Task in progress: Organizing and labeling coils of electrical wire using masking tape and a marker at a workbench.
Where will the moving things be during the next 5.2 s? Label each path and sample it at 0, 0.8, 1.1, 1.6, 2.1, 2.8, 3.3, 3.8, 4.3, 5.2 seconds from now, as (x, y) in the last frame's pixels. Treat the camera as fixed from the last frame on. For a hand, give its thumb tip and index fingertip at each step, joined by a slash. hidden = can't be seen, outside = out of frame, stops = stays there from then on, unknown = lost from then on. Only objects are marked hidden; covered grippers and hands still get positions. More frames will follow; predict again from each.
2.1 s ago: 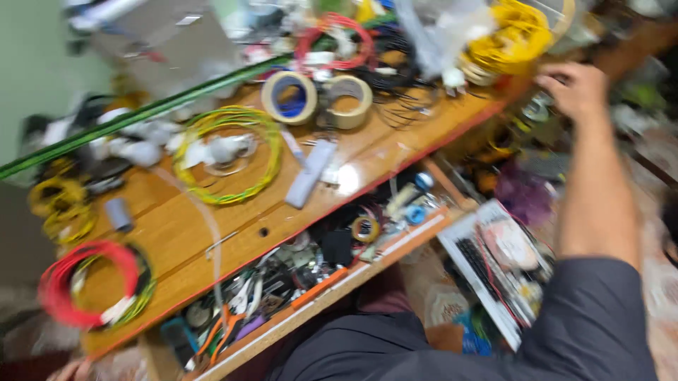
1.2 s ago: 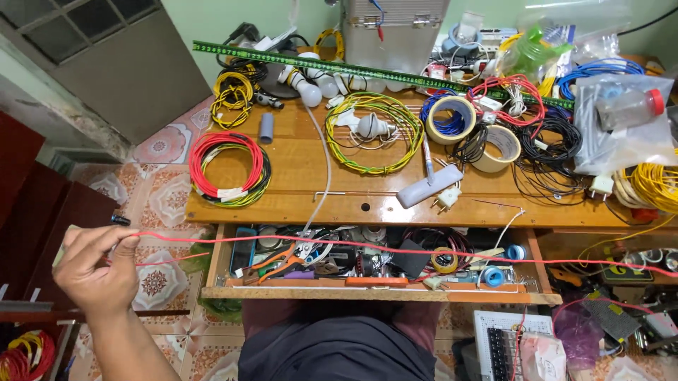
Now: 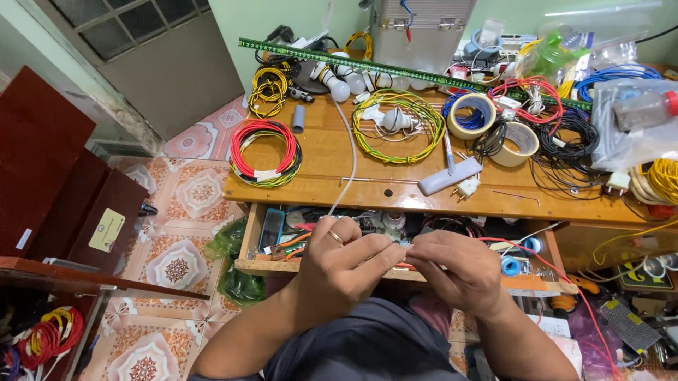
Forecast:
long loose red wire: (498, 240) (384, 225) (381, 210) (366, 219) (367, 218) (361, 215) (360, 210) (369, 212) (419, 238) (465, 232)
left hand: (394, 256)/(403, 246) (271, 247)/(281, 245) (244, 239)/(250, 234) (206, 217)/(211, 213) (221, 204)/(222, 206) (222, 199)/(216, 201) (221, 198)/(217, 200) (219, 200)/(214, 202) (260, 309)/(270, 298) (228, 281)/(240, 277)
right hand: (411, 259)/(410, 251) (401, 226)/(398, 217) (404, 212)/(400, 204) (387, 222)/(381, 216) (390, 220)/(385, 213) (382, 220)/(378, 214) (380, 213)/(379, 208) (384, 219)/(382, 209) (442, 246)/(442, 240) (510, 256)/(512, 247)

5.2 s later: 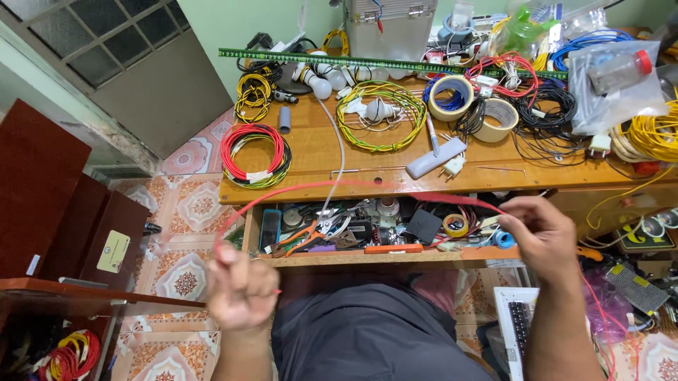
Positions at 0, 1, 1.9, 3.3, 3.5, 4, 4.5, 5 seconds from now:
long loose red wire: (445, 198) (423, 228) (439, 211) (428, 214) (427, 221) (419, 218) (422, 224) (424, 209)
masking tape roll: (494, 120) (494, 120) (494, 120) (494, 120) (494, 120) (532, 105) (489, 95) (382, 130)
small black wire coil: (470, 117) (470, 117) (470, 117) (470, 117) (470, 117) (510, 94) (478, 124) (478, 124)
left hand: (226, 267)/(236, 261) (363, 245)/(390, 259) (358, 147)/(364, 165) (355, 140)/(361, 155) (353, 141)/(358, 151) (350, 141)/(354, 147) (351, 143)/(356, 147) (369, 151)/(366, 125)
right hand: (495, 219)/(496, 210) (449, 228)/(433, 220) (527, 276)/(500, 297) (575, 84)/(563, 86) (508, 101)/(509, 92) (540, 111)/(540, 100) (518, 92)/(504, 95) (413, 116)/(393, 115)

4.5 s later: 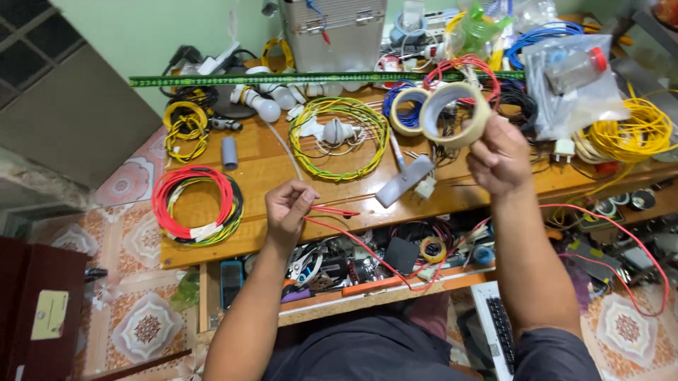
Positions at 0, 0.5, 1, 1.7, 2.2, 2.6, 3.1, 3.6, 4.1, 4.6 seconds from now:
long loose red wire: (403, 278) (404, 267) (410, 262) (406, 258) (408, 267) (404, 270) (378, 280) (387, 273) (397, 278) (397, 273)
masking tape roll: (454, 114) (343, 165) (341, 175) (331, 163) (305, 155) (280, 152) (243, 145) (291, 153) (335, 191) (338, 183)
white marker with blue end: (397, 151) (397, 151) (397, 151) (397, 151) (397, 151) (397, 151) (397, 151) (395, 142) (396, 128) (395, 160)
left hand: (311, 191)/(317, 193) (333, 202)/(326, 173) (335, 201)/(327, 189) (319, 189)/(316, 180) (297, 188)/(292, 180) (274, 183)/(273, 170) (230, 177)/(249, 174) (276, 179)/(284, 176) (319, 202)/(316, 196) (321, 212)/(309, 178)
right hand: (488, 118)/(474, 121) (377, 153)/(355, 152) (372, 169)/(358, 172) (433, 211)/(433, 193) (522, 222)/(520, 210) (506, 211)/(506, 204) (422, 183)/(420, 175) (395, 164)/(404, 145) (366, 151)/(369, 140) (363, 160)/(357, 158)

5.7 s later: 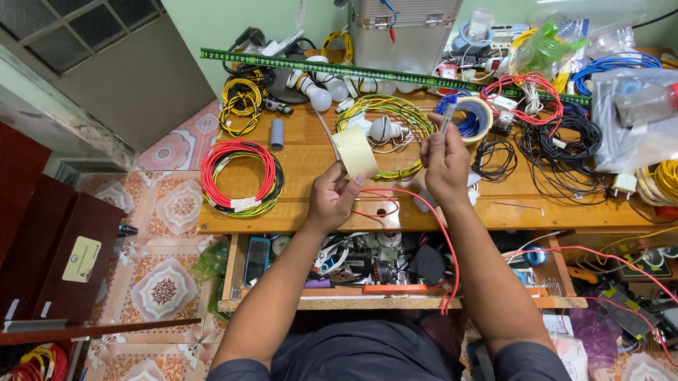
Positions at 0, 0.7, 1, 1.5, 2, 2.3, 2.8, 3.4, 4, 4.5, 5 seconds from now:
long loose red wire: (456, 265) (461, 266) (458, 265) (466, 265) (431, 284) (434, 287) (439, 292) (460, 283) (459, 280) (449, 284) (451, 283)
masking tape roll: (355, 153) (362, 153) (359, 158) (361, 161) (364, 162) (366, 164) (380, 193) (399, 144) (373, 163) stops
white marker with blue end: (445, 120) (433, 120) (448, 119) (470, 153) (410, 200) (413, 204) (427, 187) (433, 175) (450, 179) (433, 190) (423, 197)
left hand: (362, 176)/(365, 170) (362, 181)/(367, 172) (364, 177)/(366, 167) (374, 184)/(372, 174) (375, 188)/(373, 176) (380, 188)/(377, 176) (383, 215)/(383, 204) (392, 206)/(380, 168) (378, 188)/(380, 177) (378, 190)/(381, 171) (378, 192)/(384, 176)
right hand: (437, 132)/(428, 117) (433, 129)/(424, 131) (441, 126)/(434, 132) (432, 133)/(450, 139) (379, 188)/(391, 181) (381, 188)/(395, 184) (403, 194)/(392, 175) (388, 174)/(420, 134) (423, 172)/(417, 152) (398, 180)/(405, 169) (391, 183)/(403, 177)

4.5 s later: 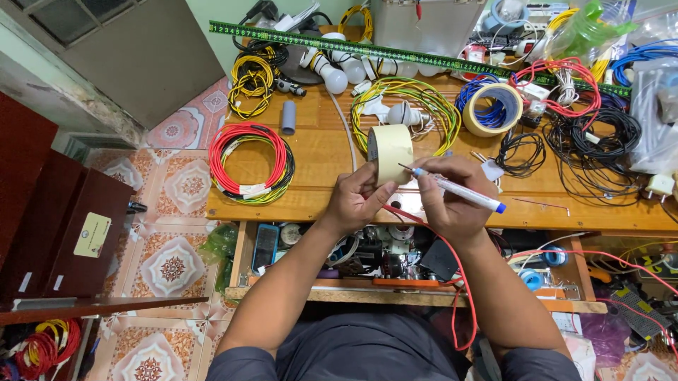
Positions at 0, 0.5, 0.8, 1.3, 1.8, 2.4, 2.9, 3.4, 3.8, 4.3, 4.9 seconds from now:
masking tape roll: (390, 155) (391, 153) (391, 153) (390, 153) (391, 152) (391, 154) (390, 154) (390, 153) (389, 154) (390, 156) (375, 146)
white marker with blue end: (459, 189) (447, 196) (447, 195) (447, 197) (456, 198) (451, 199) (455, 199) (457, 199) (458, 199) (478, 200) (563, 164)
left hand: (395, 183)/(399, 163) (395, 185)/(402, 168) (396, 187)/(403, 168) (393, 187)/(401, 169) (392, 188)/(399, 171) (393, 189)/(399, 169) (391, 190)/(397, 172) (393, 189)/(397, 168) (391, 190)/(396, 168) (393, 187)/(399, 166) (382, 177)/(387, 160)
right hand: (420, 176)/(428, 164) (411, 178)/(425, 173) (412, 179)/(423, 174) (412, 179)/(425, 177) (418, 179)/(431, 177) (414, 179)/(429, 176) (419, 179)/(433, 177) (420, 176)/(434, 174) (419, 177)/(433, 175) (439, 176)/(452, 176) (556, 158)/(545, 142)

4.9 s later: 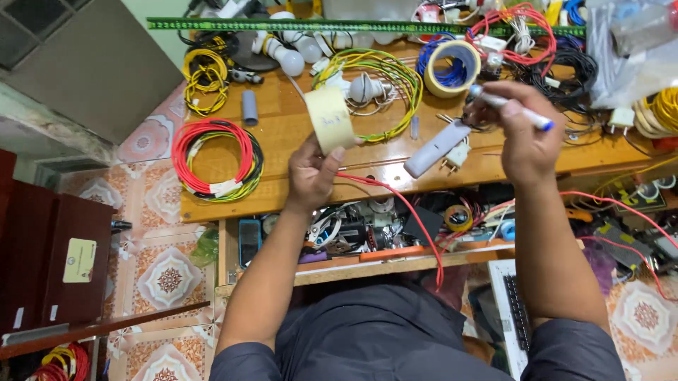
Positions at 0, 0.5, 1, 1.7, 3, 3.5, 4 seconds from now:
long loose red wire: (436, 254) (433, 253) (433, 251) (433, 247) (432, 242) (429, 243) (434, 231)
masking tape roll: (331, 120) (331, 121) (332, 122) (334, 121) (324, 120) (331, 123) (314, 121)
white marker with blue end: (512, 108) (451, 88) (444, 92) (438, 95) (406, 130) (396, 125) (342, 142)
translucent marker cap: (414, 127) (414, 127) (414, 127) (414, 127) (367, 163) (362, 164) hidden
left hand: (343, 150)/(346, 132) (342, 150)/(343, 131) (344, 151)/(346, 131) (345, 152)/(344, 130) (339, 150)/(338, 129) (340, 148)/(336, 131) (342, 143)/(324, 131)
right hand: (504, 103)/(493, 89) (438, 88)/(442, 98) (439, 82)/(442, 101) (428, 88)/(436, 110) (410, 115)/(408, 128) (381, 126)/(382, 128) (349, 151)/(365, 148)

